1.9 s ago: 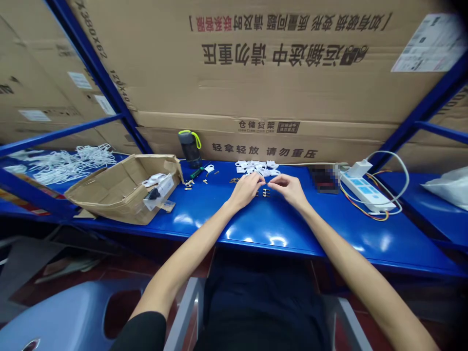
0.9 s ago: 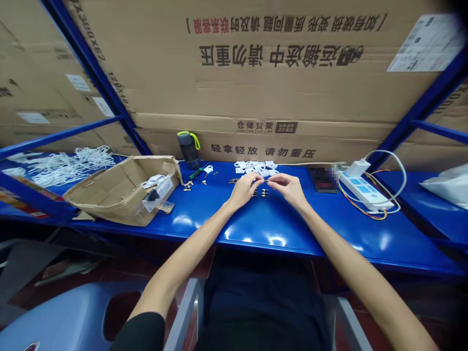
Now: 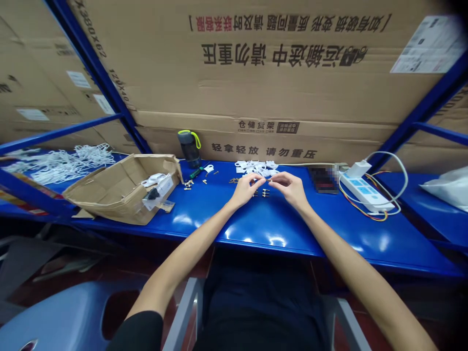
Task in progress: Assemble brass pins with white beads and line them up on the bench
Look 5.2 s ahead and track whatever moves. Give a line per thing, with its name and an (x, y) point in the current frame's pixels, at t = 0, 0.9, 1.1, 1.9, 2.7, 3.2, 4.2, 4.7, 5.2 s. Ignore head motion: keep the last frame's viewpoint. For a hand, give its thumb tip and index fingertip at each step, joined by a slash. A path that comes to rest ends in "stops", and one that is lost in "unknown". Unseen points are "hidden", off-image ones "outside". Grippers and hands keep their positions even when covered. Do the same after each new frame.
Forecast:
right hand: (269, 184)/(271, 181) (269, 183)/(271, 183) (269, 183)/(269, 182) (270, 182)/(269, 181) (270, 182)/(269, 182) (269, 183)/(268, 183) (270, 183)/(268, 184) (268, 187)/(265, 188) (268, 188)/(266, 189)

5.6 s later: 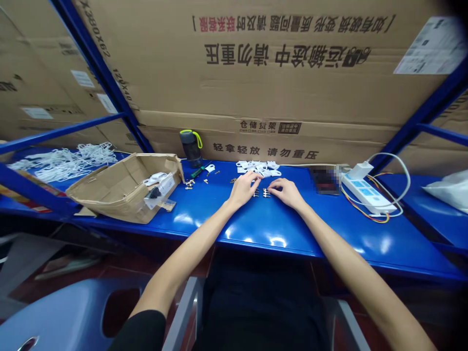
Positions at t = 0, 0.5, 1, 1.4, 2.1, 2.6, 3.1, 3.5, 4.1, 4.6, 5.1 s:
left hand: (261, 180)/(263, 179) (260, 180)/(263, 180) (246, 180)/(248, 178) (241, 203)/(241, 192) (257, 221)/(255, 205) (256, 221)/(255, 208) (254, 217)/(253, 208) (245, 182)/(243, 182) (238, 183)/(237, 183) (237, 182)/(236, 182) (240, 180)/(239, 181)
right hand: (269, 189)/(267, 191) (269, 189)/(268, 191) (283, 184)/(280, 184) (281, 204)/(279, 190) (278, 227)/(275, 209) (278, 227)/(275, 210) (283, 219)/(279, 207) (290, 195)/(288, 193) (298, 190)/(294, 191) (298, 189)/(296, 191) (295, 185)/(292, 186)

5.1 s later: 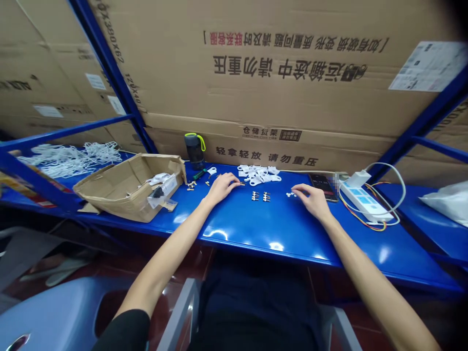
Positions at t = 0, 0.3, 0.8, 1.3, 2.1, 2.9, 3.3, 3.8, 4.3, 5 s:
brass pin: (242, 184) (264, 177) (267, 179) stops
white bead: (292, 189) (276, 178) (270, 181) stops
left hand: (241, 184)/(240, 185) (264, 181)/(264, 182) stops
right hand: (294, 190)/(291, 191) (277, 180)/(275, 180) (271, 181)/(270, 181) stops

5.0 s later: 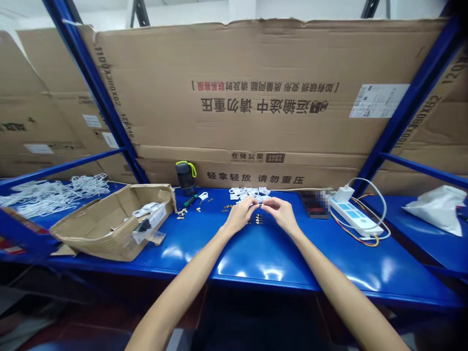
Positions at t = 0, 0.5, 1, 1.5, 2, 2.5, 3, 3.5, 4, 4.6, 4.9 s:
brass pin: (260, 204) (259, 205) (259, 207) (258, 210) (246, 240) stops
white bead: (261, 205) (261, 206) (260, 207) (259, 210) (245, 240) stops
white bead: hidden hidden hidden hidden hidden hidden hidden hidden hidden (279, 207) (271, 200)
left hand: (258, 206)/(259, 206) (259, 206)/(259, 207) (259, 209)/(258, 210) (257, 210)/(257, 211) (237, 194)/(238, 203) (233, 193)/(234, 203) (234, 202)/(233, 203) (235, 206)/(235, 206) (234, 206)/(234, 206) stops
right hand: (261, 206)/(262, 205) (262, 206)/(260, 207) (261, 208)/(259, 209) (260, 209)/(259, 212) (248, 239)/(250, 239) (248, 241)/(250, 239) (280, 205)/(280, 206) (281, 214)/(279, 212) (282, 214)/(280, 213) (280, 206)/(278, 209) (272, 203)/(270, 205)

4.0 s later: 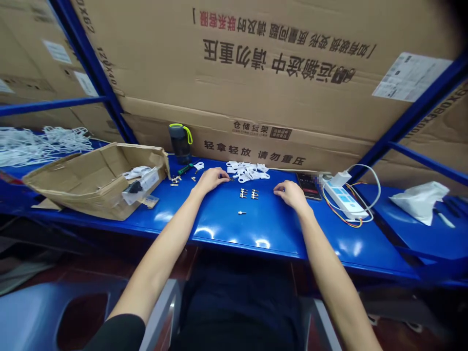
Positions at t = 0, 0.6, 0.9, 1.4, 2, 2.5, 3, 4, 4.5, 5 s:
brass pin: (230, 179) (229, 179) (229, 177) (250, 178) stops
white bead: hidden (275, 185) (268, 177) (257, 181) stops
left hand: (230, 179)/(229, 179) (228, 180)/(228, 179) (228, 177)/(227, 178) (250, 180)/(250, 181) stops
right hand: (276, 192)/(274, 191) (276, 185)/(273, 187) (270, 180)/(267, 182) (259, 182)/(257, 183) (258, 182)/(257, 182) (257, 184)/(255, 183) (257, 184)/(256, 182) (258, 183)/(257, 181) (258, 183)/(257, 181) (259, 182)/(256, 177)

